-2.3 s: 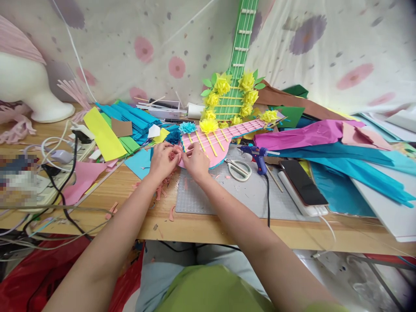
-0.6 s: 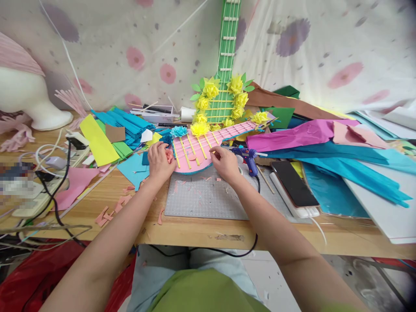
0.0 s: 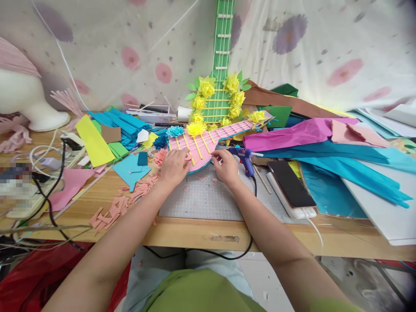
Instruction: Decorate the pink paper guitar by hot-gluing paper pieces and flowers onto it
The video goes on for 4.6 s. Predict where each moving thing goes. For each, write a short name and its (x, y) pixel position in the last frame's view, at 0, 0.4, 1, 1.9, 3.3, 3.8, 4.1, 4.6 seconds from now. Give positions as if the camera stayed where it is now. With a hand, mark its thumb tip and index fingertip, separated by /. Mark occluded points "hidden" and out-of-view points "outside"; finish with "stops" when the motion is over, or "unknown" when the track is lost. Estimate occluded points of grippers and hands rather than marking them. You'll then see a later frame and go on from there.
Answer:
blue hot glue gun: (245, 157) (245, 157) (245, 157) (243, 155) (224, 164) (224, 164) (228, 162) (244, 154)
small pink paper piece: hidden hidden (191, 157) (185, 163) (193, 164) (193, 164) (193, 164) (183, 160)
left hand: (187, 160)/(189, 153) (186, 157)/(186, 150) (192, 158)/(191, 148) (192, 163)/(184, 157) (195, 164)/(187, 159) (197, 165)/(190, 158) (198, 166)/(191, 158) (193, 162)/(183, 155)
right hand: (214, 157)/(210, 155) (217, 157)/(213, 156) (214, 159)/(210, 157) (236, 160)/(241, 157) (217, 170)/(216, 168) (217, 171)/(216, 168) (221, 167)/(223, 170) (237, 157)/(242, 160)

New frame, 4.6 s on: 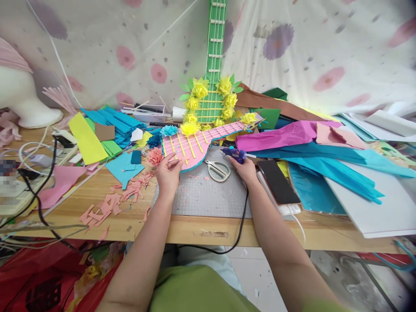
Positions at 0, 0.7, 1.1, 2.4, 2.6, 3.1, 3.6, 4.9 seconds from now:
small pink paper piece: (176, 159) (175, 159) (164, 157) hidden hidden hidden hidden hidden
left hand: (185, 160)/(176, 153) (173, 159)/(165, 156) (162, 157)/(152, 150) (156, 157)/(158, 155) (156, 157)/(157, 156) (157, 157)/(157, 156) (157, 157)/(157, 156) (149, 150)/(149, 145)
right hand: (229, 157)/(234, 160) (177, 159)/(182, 157) (166, 155)/(172, 156) (163, 161)/(171, 150) (160, 160)/(169, 149) (158, 155)/(164, 152) (162, 159)/(164, 152) (176, 154)/(172, 148)

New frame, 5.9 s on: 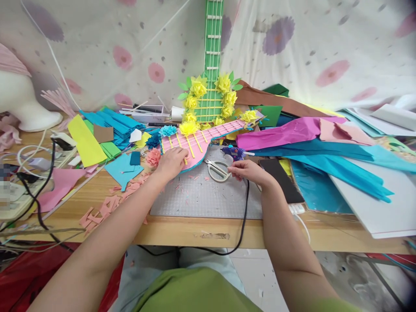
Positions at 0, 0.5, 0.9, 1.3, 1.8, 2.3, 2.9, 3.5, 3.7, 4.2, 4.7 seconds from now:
blue hot glue gun: (235, 153) (235, 153) (236, 155) (236, 155) (238, 153) (216, 159) (211, 164) (211, 165) (210, 164) (213, 161) (236, 153)
small pink paper piece: hidden hidden (184, 155) (180, 154) (175, 156) (182, 166) (183, 168) (184, 168) (184, 168) (184, 168) (172, 161)
left hand: (180, 160)/(186, 160) (184, 157)/(182, 149) (185, 156)/(183, 152) (181, 154)/(183, 150) (179, 154)/(176, 152) (184, 166)/(180, 165) (183, 167)/(179, 166) (184, 167)/(179, 166) (185, 167)/(180, 166) (185, 168)/(182, 167) (176, 162)/(166, 157)
right hand: (226, 169)/(231, 175) (241, 168)/(249, 175) (234, 164)/(243, 161) (230, 160)/(234, 158) (232, 156)/(236, 157) (210, 166)/(212, 167) (206, 171)/(206, 166) (206, 172)/(206, 166) (206, 171)/(206, 165) (208, 168)/(210, 166) (230, 155)/(234, 159)

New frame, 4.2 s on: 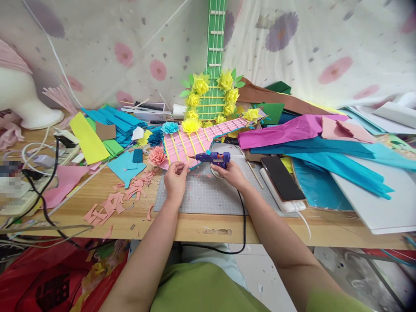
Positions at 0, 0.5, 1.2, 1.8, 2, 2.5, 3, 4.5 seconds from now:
blue hot glue gun: (216, 159) (238, 151) (236, 155) stops
small pink paper piece: (187, 165) (175, 158) (140, 164) (134, 167) (134, 166) (138, 163) (144, 167) hidden
left hand: (188, 165)/(184, 164) (178, 159)/(169, 154) (142, 160)/(138, 163) (136, 163)/(129, 165) (138, 162)/(131, 164) (141, 160)/(134, 161) (147, 166)/(136, 166) (163, 157)/(153, 139)
right hand: (211, 165)/(212, 164) (232, 153)/(235, 156) (243, 137)/(259, 127) (152, 169)/(146, 145) (152, 164)/(146, 142) (155, 159)/(154, 142) (160, 156)/(160, 140) (174, 163)/(177, 152)

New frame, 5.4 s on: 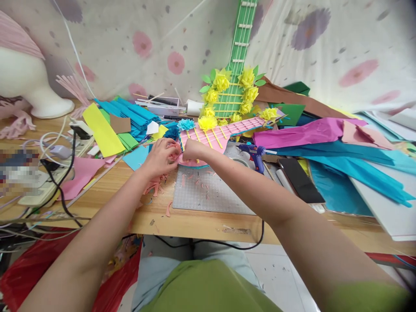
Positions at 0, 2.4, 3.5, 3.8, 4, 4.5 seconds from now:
left hand: (177, 159)/(179, 155) (174, 156)/(182, 142) (181, 135)/(178, 139) (201, 149)/(201, 151) (206, 153)/(206, 149) (205, 151)/(208, 146)
right hand: (186, 161)/(184, 158) (181, 156)/(185, 144) (230, 157)/(230, 160) (236, 157)/(235, 160) (244, 164)/(246, 169) (259, 168)/(264, 172)

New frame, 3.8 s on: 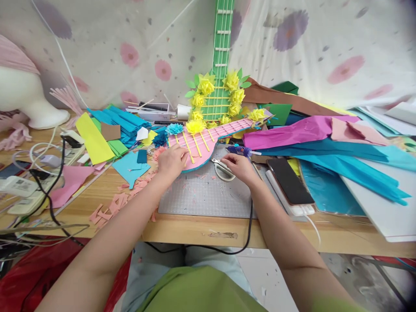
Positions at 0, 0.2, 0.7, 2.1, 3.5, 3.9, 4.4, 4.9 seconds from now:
blue hot glue gun: (242, 152) (242, 152) (242, 152) (244, 153) (222, 162) (222, 161) (230, 156) (246, 153)
small pink paper piece: hidden hidden hidden (185, 153) (192, 164) (194, 164) (195, 162) (172, 155)
left hand: (186, 153)/(187, 155) (193, 158)/(193, 153) (193, 155)/(195, 150) (189, 153)/(184, 148) (196, 165)/(189, 158) (198, 165)/(190, 158) (199, 166)/(192, 158) (176, 153)/(168, 148)
right hand: (222, 160)/(222, 163) (230, 166)/(233, 171) (245, 170)/(251, 174) (238, 155)/(241, 158) (216, 168)/(217, 168) (216, 168)/(218, 168) (224, 161)/(223, 170) (238, 154)/(243, 155)

